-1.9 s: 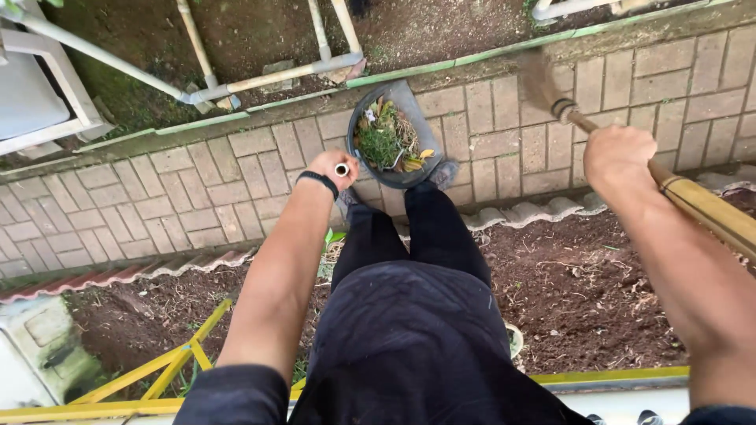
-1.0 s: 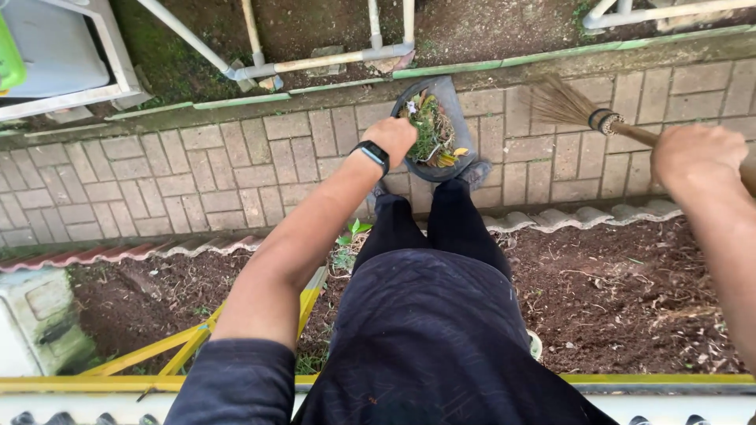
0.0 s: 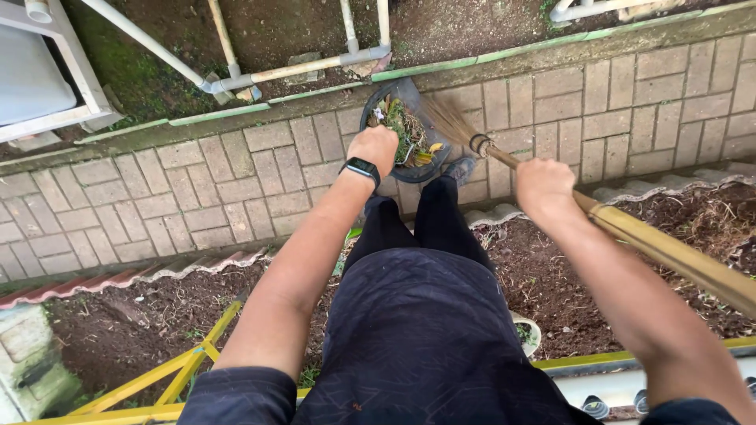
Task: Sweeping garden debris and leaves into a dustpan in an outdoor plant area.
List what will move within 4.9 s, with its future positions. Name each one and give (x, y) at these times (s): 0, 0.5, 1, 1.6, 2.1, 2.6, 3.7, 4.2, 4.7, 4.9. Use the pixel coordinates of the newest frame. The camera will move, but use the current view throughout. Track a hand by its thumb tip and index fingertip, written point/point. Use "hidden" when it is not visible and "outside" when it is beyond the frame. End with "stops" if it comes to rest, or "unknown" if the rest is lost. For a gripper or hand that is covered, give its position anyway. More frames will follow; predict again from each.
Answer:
gray dustpan with white handle: (409, 130) (402, 134) (392, 137) (423, 133) (386, 151) (345, 183) (292, 197) (260, 193) (251, 196) (250, 198)
stick broom with bamboo handle: (490, 150) (513, 119) (525, 170) (511, 178) (460, 255) (386, 300) (396, 288) (321, 276) (292, 285) (313, 284)
left hand: (381, 149)/(386, 149) (367, 154)/(373, 152) (362, 152)/(367, 151) (382, 155)/(382, 152) (340, 189)/(337, 186) (227, 228)/(231, 225) (237, 172)/(243, 171) (237, 180)/(237, 180) (233, 182)/(233, 182) (228, 184)/(229, 185)
right hand: (536, 183)/(546, 182) (541, 157)/(553, 155) (589, 223)/(601, 224) (547, 214)/(549, 219) (447, 312)/(456, 314) (355, 361)/(361, 366) (389, 322)/(386, 329) (311, 317)/(314, 319) (283, 326)/(285, 336) (299, 322)/(300, 328)

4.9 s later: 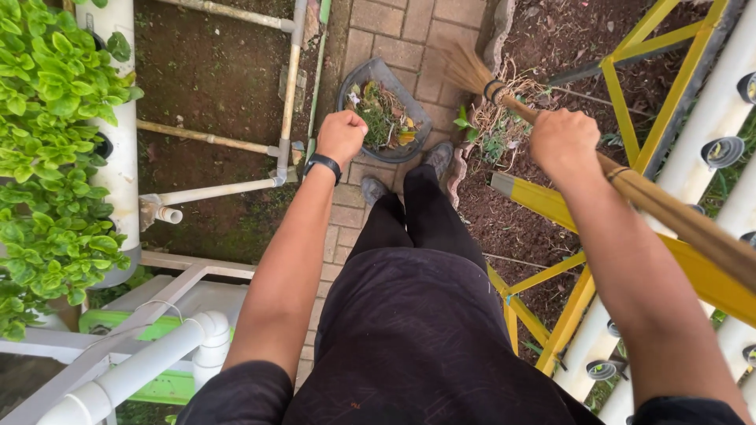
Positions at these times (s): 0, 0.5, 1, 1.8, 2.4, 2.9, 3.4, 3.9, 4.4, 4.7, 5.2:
gray dustpan with white handle: (384, 113) (379, 124) (378, 127) (400, 21) outside outside outside outside outside outside outside
stick broom with bamboo handle: (506, 98) (500, 110) (474, 149) (534, 22) outside outside outside outside outside outside outside
left hand: (362, 128)/(363, 129) (354, 138)/(356, 139) (354, 170)/(350, 164) (337, 148)/(337, 152) outside outside outside outside outside outside outside
right hand: (541, 129)/(549, 134) (547, 131)/(556, 138) (505, 178)/(506, 179) (547, 124)/(559, 106) outside outside outside outside outside outside outside

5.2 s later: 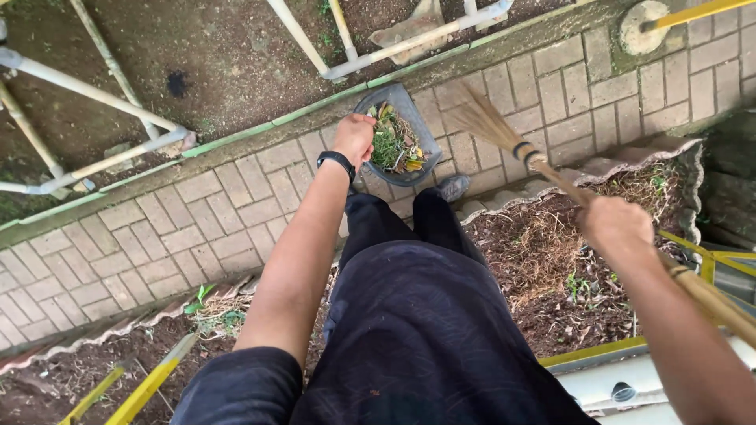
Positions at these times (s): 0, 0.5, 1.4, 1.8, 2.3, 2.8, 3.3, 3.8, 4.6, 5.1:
gray dustpan with white handle: (397, 136) (389, 138) (344, 141) (367, 138) (385, 150) (379, 164) (316, 172) (302, 169) (309, 184) (326, 194)
stick broom with bamboo handle: (536, 162) (493, 155) (428, 185) (497, 153) (509, 193) (471, 200) (436, 211) (385, 253) (391, 273) (435, 267)
left hand: (364, 130)/(372, 123) (336, 140)/(340, 136) (331, 125)/(329, 139) (342, 136)/(333, 146) (339, 136)/(338, 135) (316, 162)/(315, 155) (285, 164)/(282, 156) (283, 164)/(284, 156) (267, 163)/(270, 157) (258, 178)/(265, 178)
right hand: (587, 212)/(602, 222) (522, 193)/(530, 192) (464, 233)/(469, 234) (517, 196)/(523, 201) (551, 256)/(558, 257) (486, 246)/(493, 244) (451, 258)/(457, 262) (397, 318)/(405, 333) (404, 336)/(409, 339) (427, 305)/(434, 311)

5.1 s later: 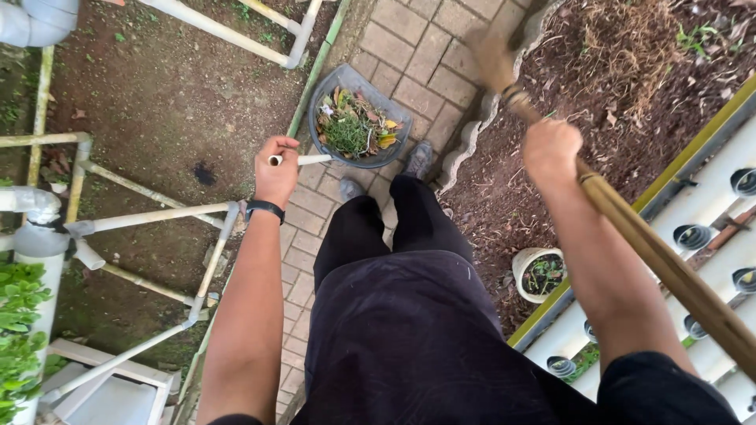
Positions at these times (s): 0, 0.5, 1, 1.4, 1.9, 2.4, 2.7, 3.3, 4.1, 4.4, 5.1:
gray dustpan with white handle: (358, 118) (328, 148) (310, 186) (308, 198) (314, 201) (315, 201) (313, 204) (316, 197) outside outside outside
stick broom with bamboo handle: (517, 103) (487, 169) (441, 219) (395, 237) (423, 255) (426, 254) (386, 258) (382, 262) (664, 70) outside outside
left hand: (292, 150)/(297, 145) (279, 163)/(287, 161) (270, 190)/(275, 190) (276, 208)/(280, 207) (277, 202)/(282, 203) (285, 208)/(292, 192) (266, 223)/(278, 205) (258, 227)/(259, 225) (389, 86)/(392, 88) outside outside
right hand: (539, 146)/(552, 145) (512, 214)/(517, 215) (470, 271)/(477, 280) (419, 273)/(426, 273) (432, 299)/(439, 299) (439, 304)/(445, 297) (398, 298)/(404, 294) (388, 330)/(398, 315) (591, 193)/(604, 175) (721, 120)/(736, 105) outside

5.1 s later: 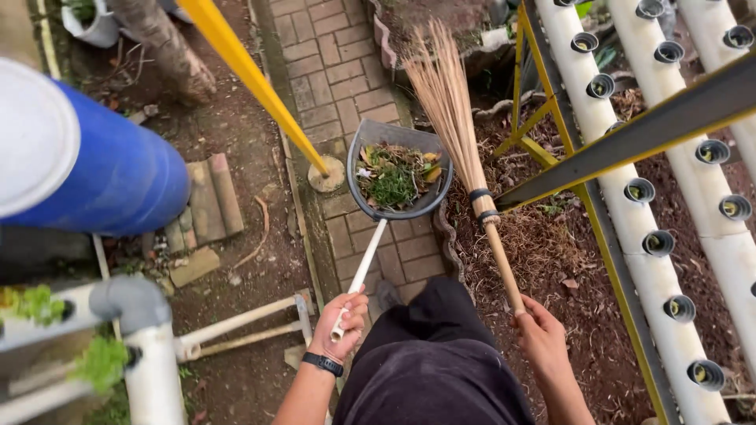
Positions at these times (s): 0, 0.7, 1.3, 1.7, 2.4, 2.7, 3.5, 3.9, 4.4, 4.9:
gray dustpan with white handle: (398, 171) outside outside outside outside outside outside outside outside outside
stick broom with bamboo handle: (488, 220) outside outside outside outside outside outside outside outside outside
left hand: (354, 292)/(363, 288) (348, 25)/(360, 24) outside outside outside outside outside outside outside outside
right hand: (521, 312)/(518, 297) (476, 51)/(478, 54) outside outside outside outside outside outside outside outside

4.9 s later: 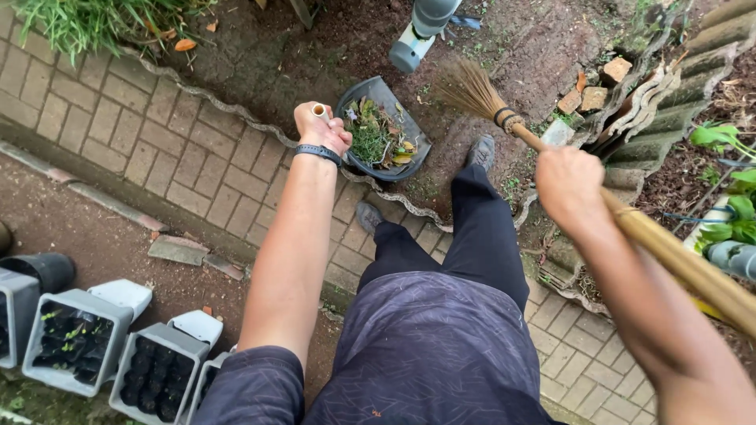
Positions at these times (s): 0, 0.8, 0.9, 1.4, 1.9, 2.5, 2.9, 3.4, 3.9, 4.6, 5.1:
gray dustpan with white handle: (382, 130) (374, 144) (373, 145) (373, 142) (372, 146) (366, 148) (350, 143) (358, 135) (369, 130) (352, 134) (340, 131)
stick broom with bamboo handle: (515, 125) (497, 177) (499, 171) (470, 168) (481, 164) (490, 190) (491, 183) (486, 129) (490, 157) (481, 202) (476, 170)
left hand: (322, 109)/(322, 112) (322, 117)/(324, 122) (323, 117)/(324, 121) (321, 123)/(322, 126) (325, 137)/(330, 143) (330, 174)/(326, 175) (324, 194)/(321, 191) (336, 140)/(339, 140) (299, 118)/(306, 110) (299, 91)/(300, 89) (277, 84)/(269, 84)
right hand: (547, 160)/(556, 166) (543, 202)/(551, 209) (559, 201)/(565, 208) (510, 197)/(512, 196) (516, 205)/(519, 199) (552, 245)/(540, 225) (542, 235)/(542, 219) (523, 172)/(529, 166) (530, 205)/(531, 200) (528, 256)/(526, 243) (515, 224)/(516, 217)

